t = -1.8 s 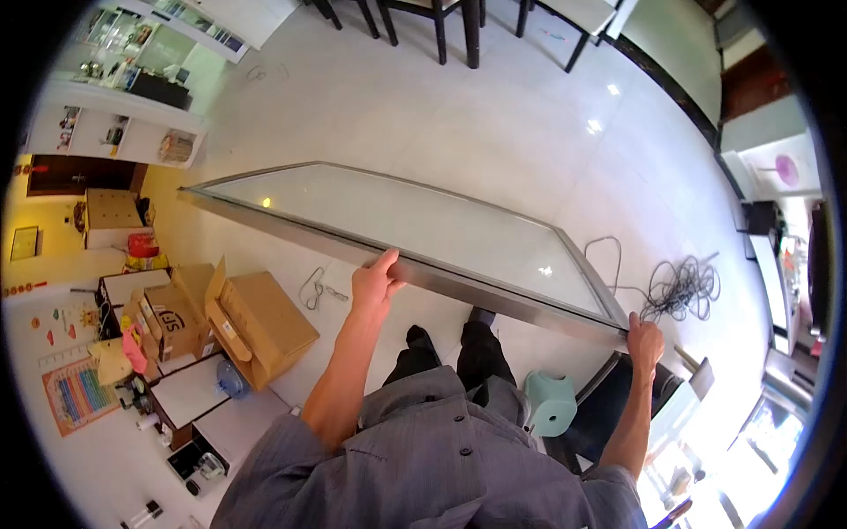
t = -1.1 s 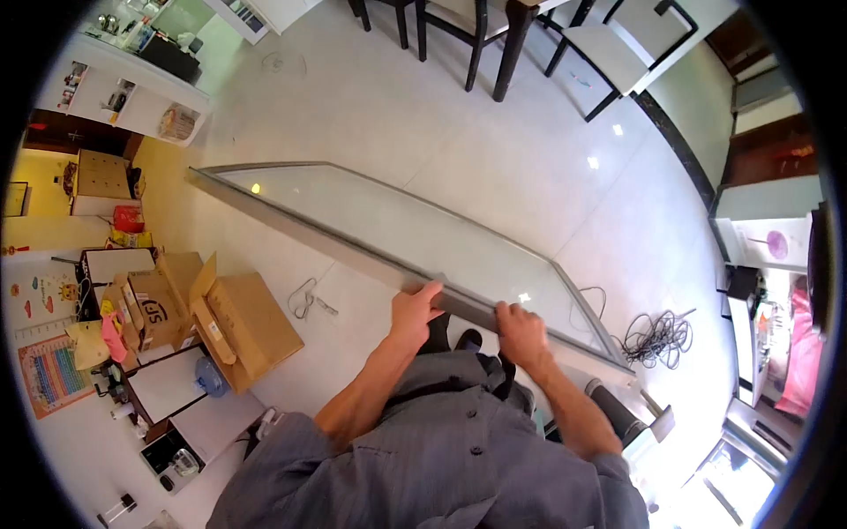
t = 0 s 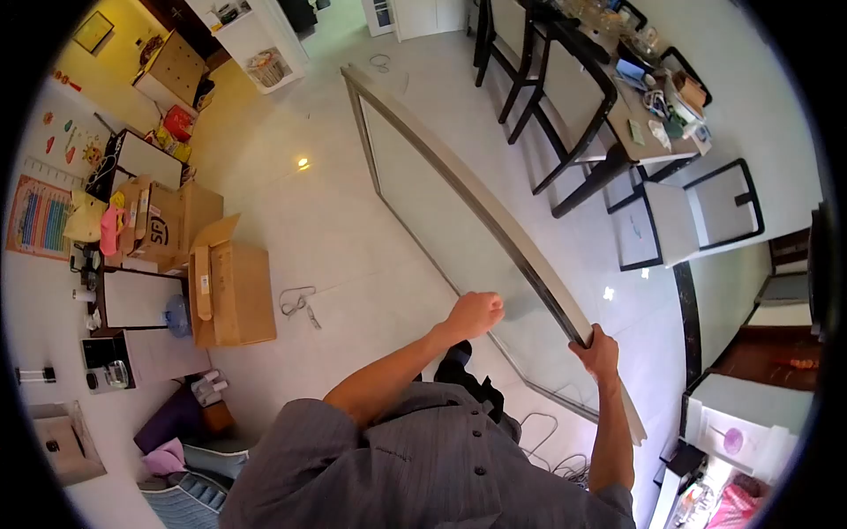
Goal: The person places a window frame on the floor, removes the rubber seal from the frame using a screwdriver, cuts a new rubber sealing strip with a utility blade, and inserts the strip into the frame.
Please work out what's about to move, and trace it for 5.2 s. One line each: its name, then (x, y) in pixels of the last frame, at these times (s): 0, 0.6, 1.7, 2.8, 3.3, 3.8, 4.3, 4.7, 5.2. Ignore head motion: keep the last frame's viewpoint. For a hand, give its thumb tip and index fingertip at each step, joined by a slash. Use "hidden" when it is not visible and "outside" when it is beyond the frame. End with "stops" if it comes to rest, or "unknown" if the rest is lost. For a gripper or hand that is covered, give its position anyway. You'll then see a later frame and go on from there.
metal-framed glass window panel: (463, 245) (473, 260) (545, 347) (558, 361) (565, 370) (571, 368) (589, 373) (578, 359) (559, 324)
left hand: (500, 311)/(495, 310) (478, 355)/(475, 351) (570, 332)/(573, 311) (578, 327)/(567, 314) (571, 322)/(555, 294) (578, 354)/(541, 343) (565, 377)/(540, 375) (567, 378)/(546, 379) (589, 358)/(569, 360)
right hand: (574, 345)/(589, 337) (583, 332)/(597, 314) (600, 382)/(617, 369) (609, 414)/(623, 402) (602, 424)/(614, 413) (595, 431)/(607, 411) (601, 455)/(599, 423) (613, 436)/(597, 419) (584, 284)/(580, 287)

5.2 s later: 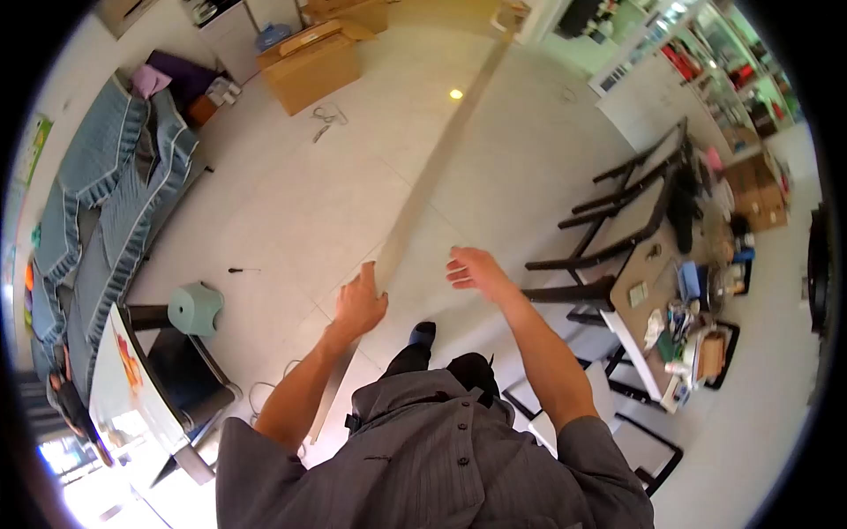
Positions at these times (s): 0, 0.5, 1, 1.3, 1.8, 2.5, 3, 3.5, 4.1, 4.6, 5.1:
metal-framed glass window panel: (401, 231) (447, 224) (461, 229) (460, 238) (463, 226) (440, 217) (420, 189) (405, 167) (396, 195) (397, 203) (382, 186)
left hand: (383, 294)/(371, 266) (443, 326)/(433, 296) (481, 342)/(473, 314) (459, 383)/(443, 376) (403, 450)/(405, 439) (371, 411)/(375, 403) (368, 364)/(370, 359) (366, 308)/(370, 305) (367, 303)/(372, 300) (362, 299)/(367, 298) (378, 292)/(377, 299)
right hand: (455, 249)/(452, 260) (497, 137)/(497, 154) (530, 169)/(531, 170) (536, 175)/(536, 175) (537, 174)/(537, 173) (525, 166)/(523, 168) (510, 145)/(513, 151) (485, 157)/(486, 160) (467, 193)/(467, 195) (461, 199)/(463, 203) (462, 184)/(464, 189)

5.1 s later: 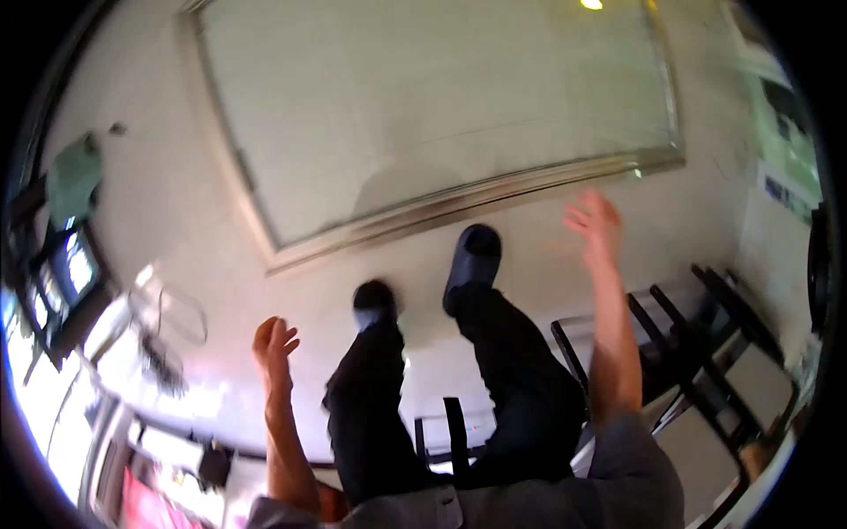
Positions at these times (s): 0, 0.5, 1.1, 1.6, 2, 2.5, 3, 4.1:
black-handled screwdriver: (119, 130) (119, 130) (119, 130) (119, 130) (119, 130) (119, 130) (127, 130) (130, 336)
left hand: (279, 321)/(280, 318) (332, 470)/(335, 464) (231, 502)/(233, 488) (198, 485)/(204, 483) (119, 437)/(126, 430) (48, 298)/(52, 296) (111, 141)/(117, 129) (117, 353)/(126, 356)
right hand: (595, 194)/(586, 193) (511, 446)/(522, 422) (376, 511)/(393, 494) (171, 508)/(175, 493) (99, 426)/(106, 419) (62, 382)/(66, 380) (76, 344)/(75, 345) (114, 352)/(126, 350)

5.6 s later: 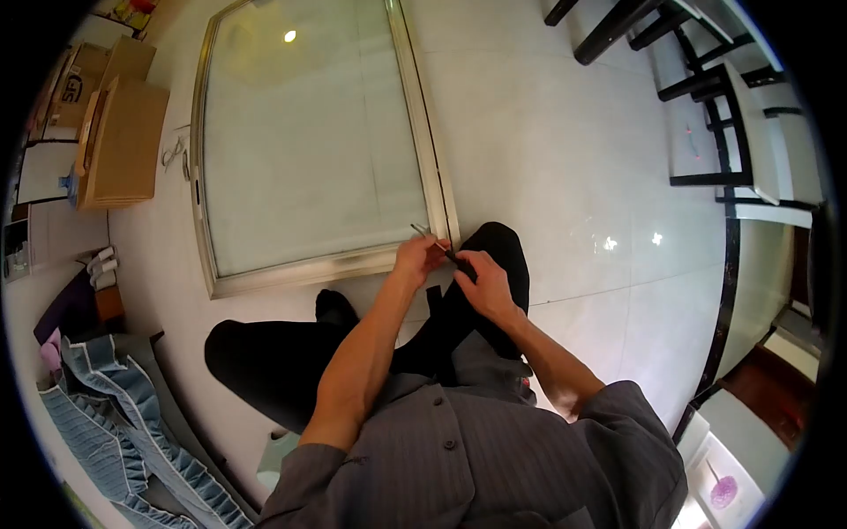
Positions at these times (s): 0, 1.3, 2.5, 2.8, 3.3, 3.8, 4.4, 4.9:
black-handled screwdriver: (446, 251) (448, 182) hidden hidden hidden hidden hidden (589, 319)
left hand: (432, 234)/(440, 236) (447, 173)/(450, 177) (430, 158)/(438, 153) (425, 145)/(439, 145) (433, 151)/(447, 159) (431, 158)/(444, 172) (446, 168)/(454, 190) (414, 88)/(401, 104)
right hand: (461, 273)/(462, 254) (457, 195)/(456, 183) (422, 163)/(427, 162) (411, 165)/(413, 169) (415, 166)/(419, 171) (413, 169)/(422, 171) (420, 176)/(422, 175) (589, 330)/(587, 331)

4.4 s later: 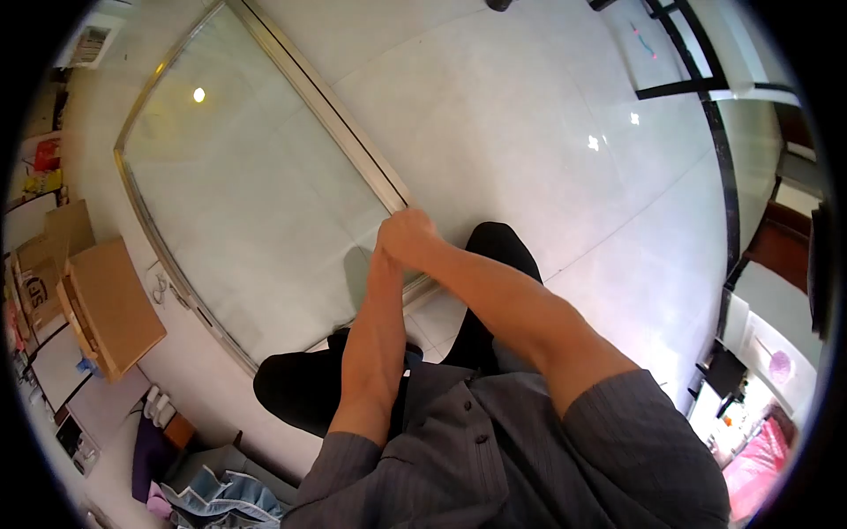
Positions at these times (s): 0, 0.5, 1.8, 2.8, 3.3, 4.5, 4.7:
black-handled screwdriver: hidden (602, 282) (542, 138) (267, 208) (391, 211) (405, 205) (403, 205)
left hand: (415, 214)/(432, 231) (347, 198)/(344, 214) (555, 145)/(540, 152) (482, 385)/(478, 391) (420, 259)/(428, 248) (401, 208)/(399, 203) (401, 207)/(395, 199)
right hand: (396, 243)/(397, 237) (606, 292)/(604, 291) (557, 147)/(551, 142) (254, 194)/(263, 203) (384, 202)/(389, 205) (397, 200)/(402, 196) (396, 196)/(400, 189)

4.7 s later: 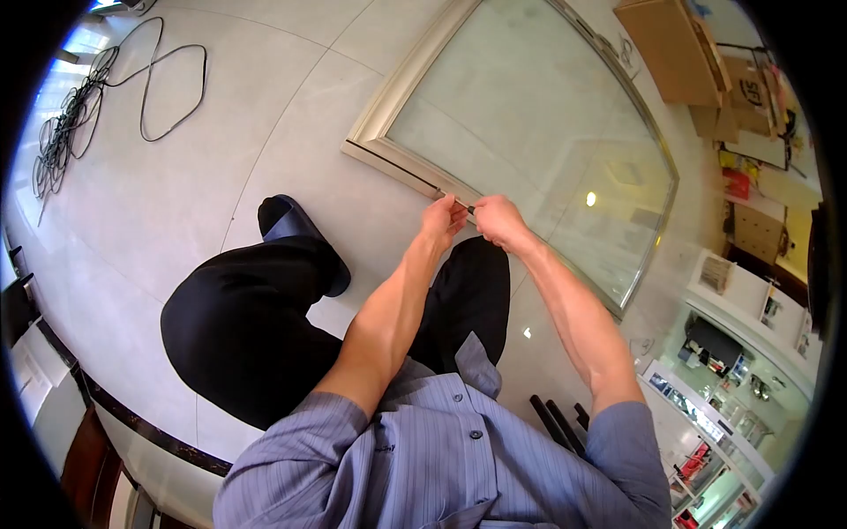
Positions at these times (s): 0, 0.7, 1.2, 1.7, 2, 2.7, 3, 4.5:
black-handled screwdriver: (470, 209) (463, 199) (462, 196) (462, 191) (459, 189) (462, 194) (463, 197) hidden
right hand: (483, 218)/(480, 223) (468, 205)/(462, 205) (467, 203)/(460, 203) (458, 183)/(464, 193) (474, 205)/(477, 209) (468, 210)/(472, 208) (468, 206)/(463, 207) (469, 210)/(470, 205)

